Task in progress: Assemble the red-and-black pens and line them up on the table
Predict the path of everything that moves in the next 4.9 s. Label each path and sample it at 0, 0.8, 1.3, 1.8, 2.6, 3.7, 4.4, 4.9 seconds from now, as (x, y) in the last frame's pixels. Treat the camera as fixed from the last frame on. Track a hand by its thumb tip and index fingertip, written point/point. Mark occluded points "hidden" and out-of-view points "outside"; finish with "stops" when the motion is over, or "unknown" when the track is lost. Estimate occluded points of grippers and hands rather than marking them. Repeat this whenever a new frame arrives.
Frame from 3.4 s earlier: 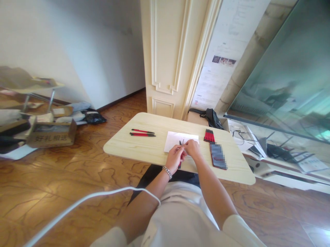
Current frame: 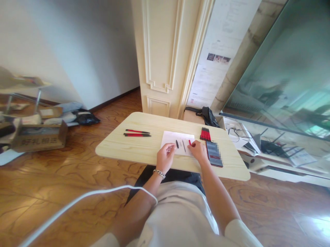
red pen barrel: (190, 143) (191, 145) (192, 142) (178, 144) (179, 146) (180, 149) (176, 146) (177, 146)
thin pen refill: (184, 145) (184, 145) (184, 145) (184, 145) (184, 145) (184, 145) (183, 142) (185, 137)
left hand: (176, 147)/(175, 145) (172, 150)/(172, 148) (174, 149)/(174, 148) (182, 148)/(181, 144) (181, 148)/(182, 146) (183, 151)/(185, 149) (179, 147)/(181, 146) (180, 148)/(181, 145)
right hand: (190, 146)/(191, 147) (192, 142)/(193, 144) (193, 141)/(193, 143) (187, 142)/(184, 143) (187, 143)/(187, 141) (185, 145)/(183, 143) (185, 144)/(186, 144) (187, 138)/(185, 138)

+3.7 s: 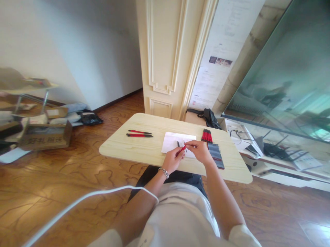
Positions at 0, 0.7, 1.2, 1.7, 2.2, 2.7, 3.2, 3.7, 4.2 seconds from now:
thin pen refill: (185, 145) (184, 143) (187, 139) (187, 136) (184, 139) (181, 139) (182, 139) stops
right hand: (187, 146)/(185, 144) (186, 145)/(188, 145) (189, 140)/(187, 139) (187, 136)/(186, 136) (183, 143)/(183, 144) (184, 142)/(182, 143) (184, 144)/(184, 145) (192, 131)/(190, 131) (189, 134)/(188, 134)

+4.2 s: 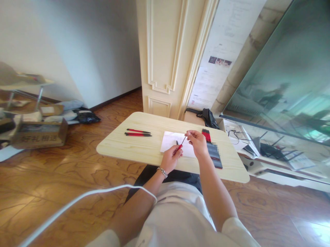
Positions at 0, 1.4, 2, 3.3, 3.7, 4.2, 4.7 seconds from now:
black pen grip tip: (177, 143) (191, 129) (185, 137) (184, 145) stops
right hand: (189, 133)/(187, 133) (194, 129)/(194, 124) (188, 134)/(188, 130) (187, 139)/(184, 139) stops

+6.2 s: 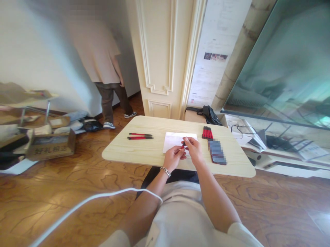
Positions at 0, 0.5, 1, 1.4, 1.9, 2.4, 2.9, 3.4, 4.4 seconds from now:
red pen barrel: (181, 148) (183, 146) (204, 145) (205, 146) (201, 146) (187, 142) (185, 145) (184, 146) (201, 146)
black pen grip tip: (186, 143) (169, 145) (195, 151) (195, 153) (194, 154) (176, 143) (174, 148) (173, 149) (191, 154)
left hand: (184, 149)/(184, 149) (182, 145)/(183, 145) (172, 149)/(173, 148) (173, 151)/(175, 150) (168, 150)/(170, 145) (172, 152)/(172, 147) stops
right hand: (187, 139)/(184, 141) (192, 145)/(190, 144) (215, 137)/(207, 139) (213, 138)/(207, 141) (209, 135)/(203, 138) (190, 137)/(184, 141) (177, 147)/(177, 148) (176, 148)/(175, 149) (209, 137)/(200, 144)

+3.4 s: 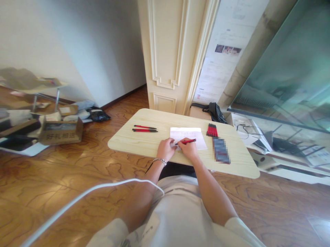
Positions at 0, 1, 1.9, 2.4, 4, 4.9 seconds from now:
red pen barrel: (188, 141) (206, 142) (189, 143) (196, 147) (218, 131) (219, 131)
black pen grip tip: (177, 143) (195, 150) (176, 139) (188, 135) hidden hidden
left hand: (176, 146)/(175, 141) (175, 146)/(175, 142) (184, 139)/(184, 139) (196, 138)/(192, 140) (176, 138)/(174, 138) (162, 138)/(162, 135)
right hand: (180, 143)/(179, 144) (215, 134)/(205, 140) (194, 145)/(195, 146) (195, 153)/(193, 149) (218, 132)/(220, 134) (195, 143)/(193, 146)

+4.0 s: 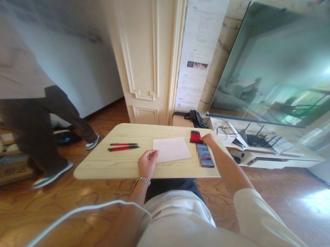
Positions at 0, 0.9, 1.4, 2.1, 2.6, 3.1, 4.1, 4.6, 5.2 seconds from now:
red-and-black pen: (124, 148) (124, 148) (125, 149) (149, 152) (173, 157) (173, 157) (172, 157) (171, 158) (174, 159)
left hand: (158, 153)/(156, 152) (143, 154)/(143, 152) (128, 151)/(127, 150) (152, 150)/(152, 151) (174, 155)/(172, 155) (163, 158)/(163, 158) (162, 158)/(163, 157) (168, 155)/(170, 153) (177, 159)/(175, 160)
right hand: (201, 139)/(202, 140) (178, 154)/(177, 157) (179, 153)/(178, 157) (175, 155)/(173, 156) (175, 159)/(173, 158) (173, 158)/(174, 159) (169, 153)/(174, 152) (171, 151)/(170, 156) (174, 149)/(172, 152)

